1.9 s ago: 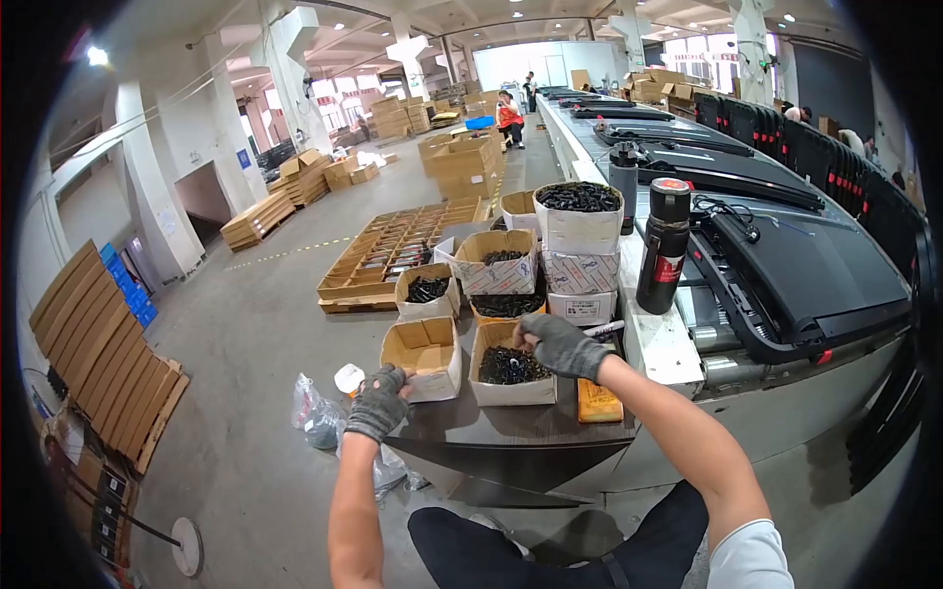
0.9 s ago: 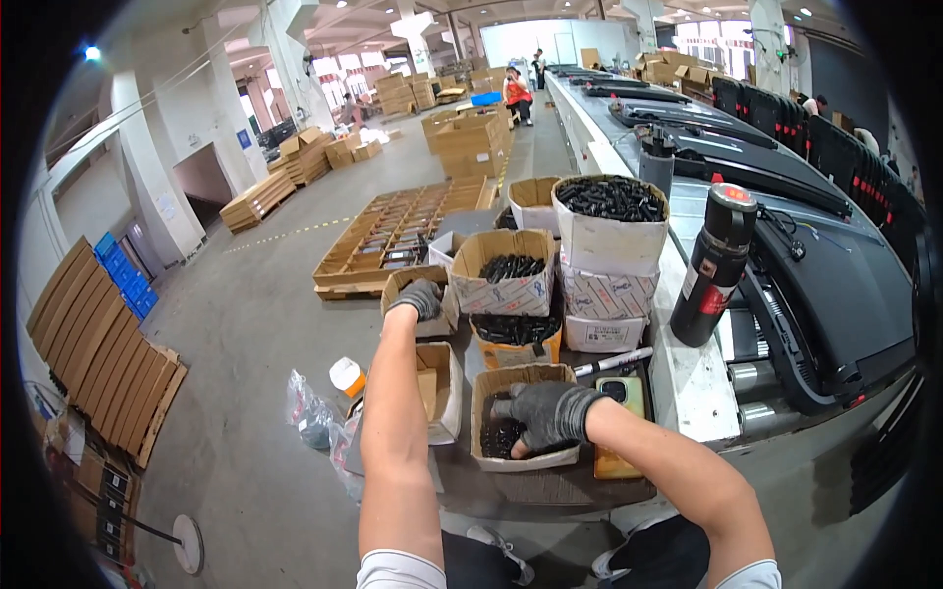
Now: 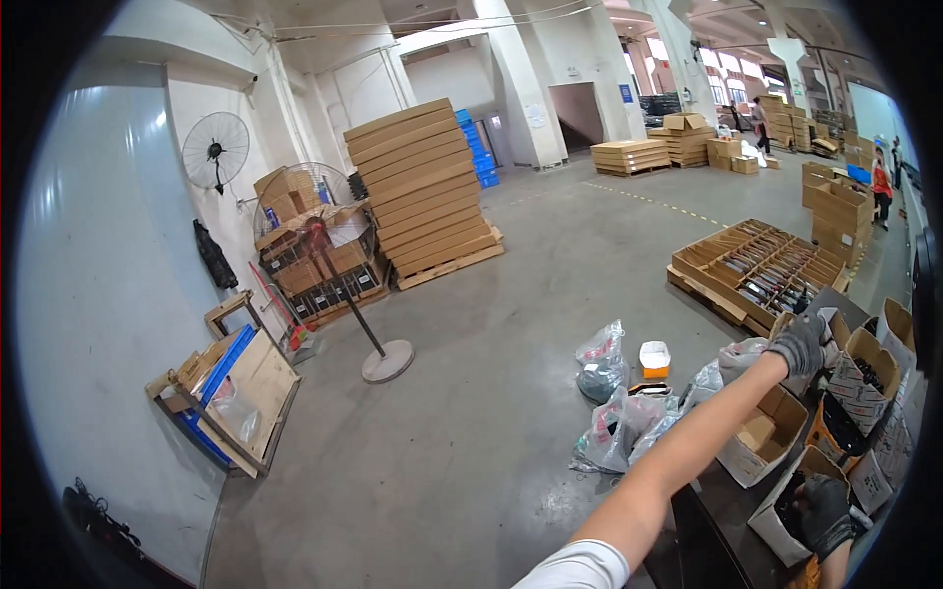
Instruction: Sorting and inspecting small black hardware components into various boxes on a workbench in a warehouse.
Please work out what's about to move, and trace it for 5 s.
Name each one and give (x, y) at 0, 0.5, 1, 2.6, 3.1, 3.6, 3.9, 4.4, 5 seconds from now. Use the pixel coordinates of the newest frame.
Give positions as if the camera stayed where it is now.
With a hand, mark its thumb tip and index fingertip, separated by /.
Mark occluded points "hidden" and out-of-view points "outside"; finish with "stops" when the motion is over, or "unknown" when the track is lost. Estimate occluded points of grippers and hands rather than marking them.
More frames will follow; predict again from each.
black bolt: hidden hidden hidden (744, 497) (742, 507) (741, 512) (739, 513) (793, 492) (765, 510)
left hand: (816, 351)/(813, 338) (732, 510)/(747, 487) (763, 513)/(764, 505) (743, 502)/(750, 494) (737, 507)/(743, 500) (734, 512)/(742, 504) (731, 513)/(737, 504) (783, 492)/(790, 476) (758, 511)/(765, 497)
right hand: (797, 510)/(799, 502) (812, 504)/(815, 495) (813, 507)/(815, 501) (815, 490)/(811, 476) (795, 529)/(798, 490) (807, 499)/(802, 486) (816, 502)/(808, 500) (820, 499)/(816, 489) (786, 528)/(787, 516)

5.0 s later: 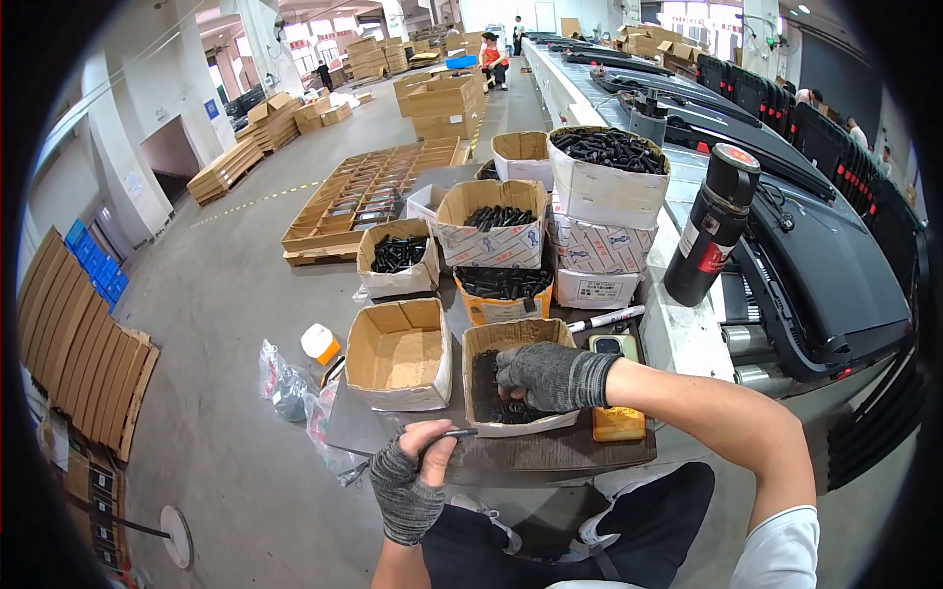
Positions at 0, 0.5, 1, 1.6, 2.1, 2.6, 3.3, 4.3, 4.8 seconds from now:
black bolt: (458, 433) (455, 445) (496, 345) (317, 302) (236, 257) (403, 255) hidden hidden hidden
left hand: (452, 440)/(444, 426) (449, 452)/(440, 438) (491, 359)/(479, 346) (305, 340)/(286, 320) (226, 282)/(235, 276) (388, 281)/(400, 290) (380, 391)/(392, 383) (288, 452)/(315, 451) (236, 557)/(254, 544)
right hand: (520, 402)/(509, 392) (519, 406)/(514, 390) (517, 330)/(521, 338) (328, 284)/(359, 283) (233, 241)/(256, 225) (391, 238)/(399, 229) (497, 232)/(499, 227) (313, 326)/(315, 315) (248, 554)/(253, 551)

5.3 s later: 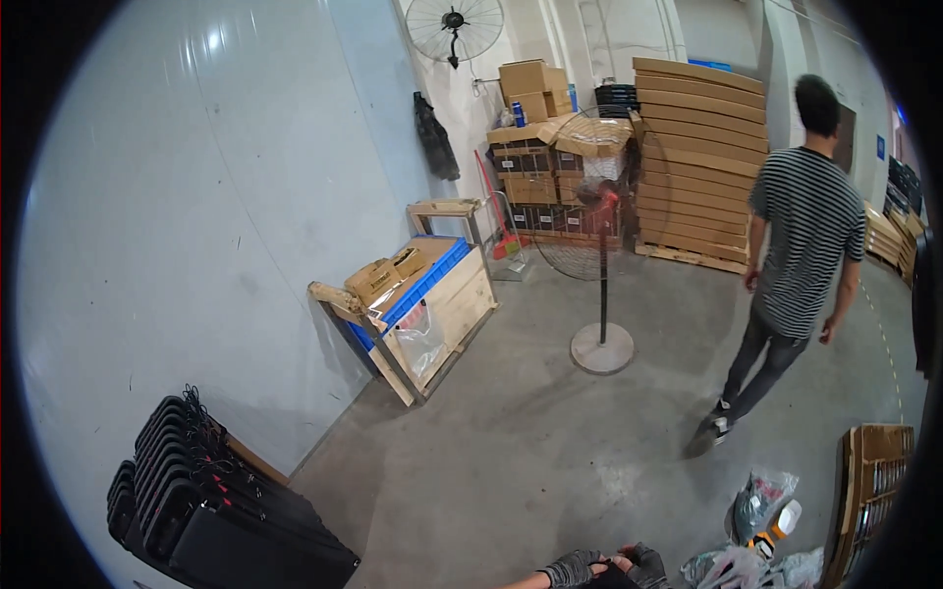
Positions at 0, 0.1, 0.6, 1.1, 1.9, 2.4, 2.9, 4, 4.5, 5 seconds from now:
long-handled metal dustpan: (510, 267) (510, 267) (510, 267) (510, 267) (504, 244) (501, 242) (492, 227) hidden hidden (474, 172)
left hand: (606, 569)/(610, 566) (579, 537)/(582, 534) (457, 476)/(459, 481) (436, 327)/(435, 336) (447, 205)/(447, 210) (428, 220)/(429, 223) (417, 216)/(416, 217) unknown
right hand: (618, 557)/(617, 557) (606, 522)/(605, 522) (493, 359)/(496, 361) (508, 287)/(510, 291) (505, 207)/(506, 210) (502, 207)/(505, 207) (480, 192)/(481, 194) (475, 79)/(475, 78) (481, 76)/(481, 75) (433, 131)/(434, 130)

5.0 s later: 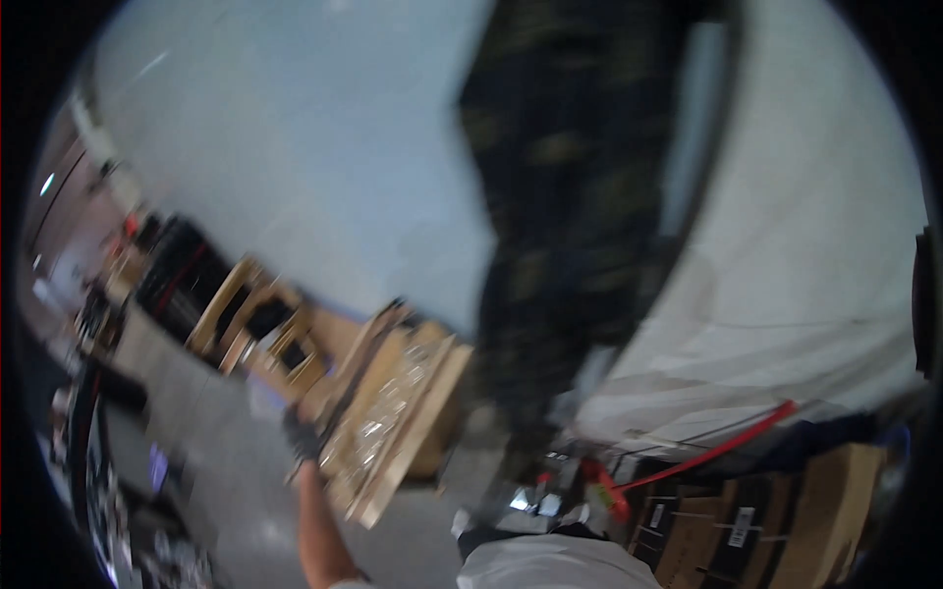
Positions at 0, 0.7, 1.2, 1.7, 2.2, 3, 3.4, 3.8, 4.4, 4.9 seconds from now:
purple stool: hidden (150, 481) (150, 481) (150, 481) (150, 481) (150, 481) (150, 481) (150, 481) (132, 486) hidden
left hand: (299, 407)/(295, 403) (273, 499)/(276, 497) (270, 505)/(271, 502) (210, 473)/(214, 472) (157, 488)/(160, 488) (157, 532)/(160, 535) (136, 541)/(139, 543) (127, 554)/(127, 555) (129, 557)/(130, 560) (113, 518)/(115, 520)
right hand: (750, 176)/(754, 175) (419, 473)/(424, 473) (240, 512)/(246, 509) (205, 469)/(209, 468) (151, 486)/(152, 485) (159, 471)/(161, 468) (113, 501)/(116, 502) (136, 457)/(137, 456) (110, 489)/(111, 489) (121, 516)/(123, 521)

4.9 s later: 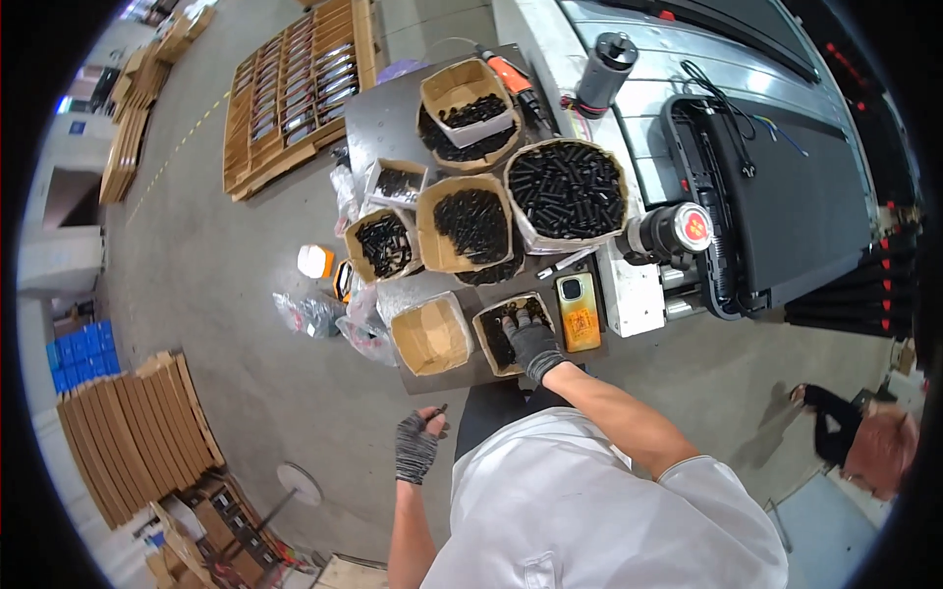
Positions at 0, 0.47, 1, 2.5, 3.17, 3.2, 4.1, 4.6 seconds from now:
black bolt: (438, 411) (463, 384) (477, 360) hidden hidden hidden (487, 345) (491, 337)
left hand: (440, 415)/(439, 409) (466, 391)/(465, 382) (480, 368)/(481, 358) (502, 355)/(498, 350) (504, 334)/(497, 322) (503, 333)/(497, 323) (489, 351)/(491, 347) (492, 342)/(496, 342)
right hand: (517, 337)/(508, 316) (523, 329)/(514, 314) (544, 328)/(524, 319) (525, 339)/(511, 317) (526, 339)/(519, 323) (527, 338)/(520, 322) (534, 337)/(523, 325) (519, 338)/(516, 325)

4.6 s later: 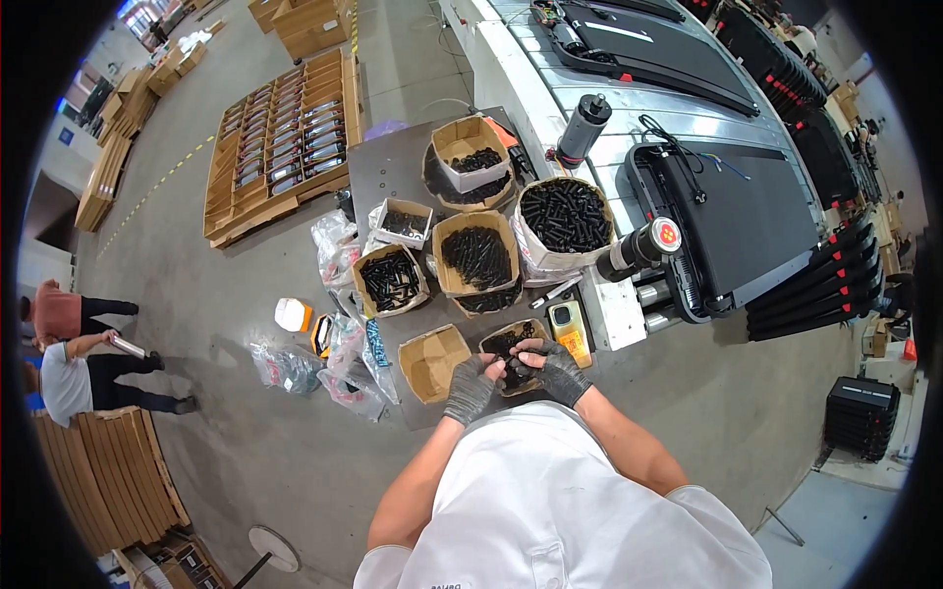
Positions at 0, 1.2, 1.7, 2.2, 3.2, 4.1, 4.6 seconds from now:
black bolt: (497, 359) (500, 362) (499, 361) (494, 354) (484, 367) (505, 380) (494, 386)
handful of black washers: (520, 359) (517, 366) (519, 365) (526, 365) (527, 364) (523, 381) (523, 383)
left hand: (500, 363)/(500, 365) (498, 365)/(503, 368) (498, 366)/(504, 369) (494, 360)/(502, 356) (489, 366)/(489, 364) (506, 383)/(506, 379) (494, 387)/(498, 387)
right hand: (524, 357)/(519, 347) (517, 366)/(514, 362) (519, 364)/(513, 359) (520, 367)/(520, 357) (546, 353)/(522, 348) (526, 376)/(519, 371) (526, 383)/(518, 374)

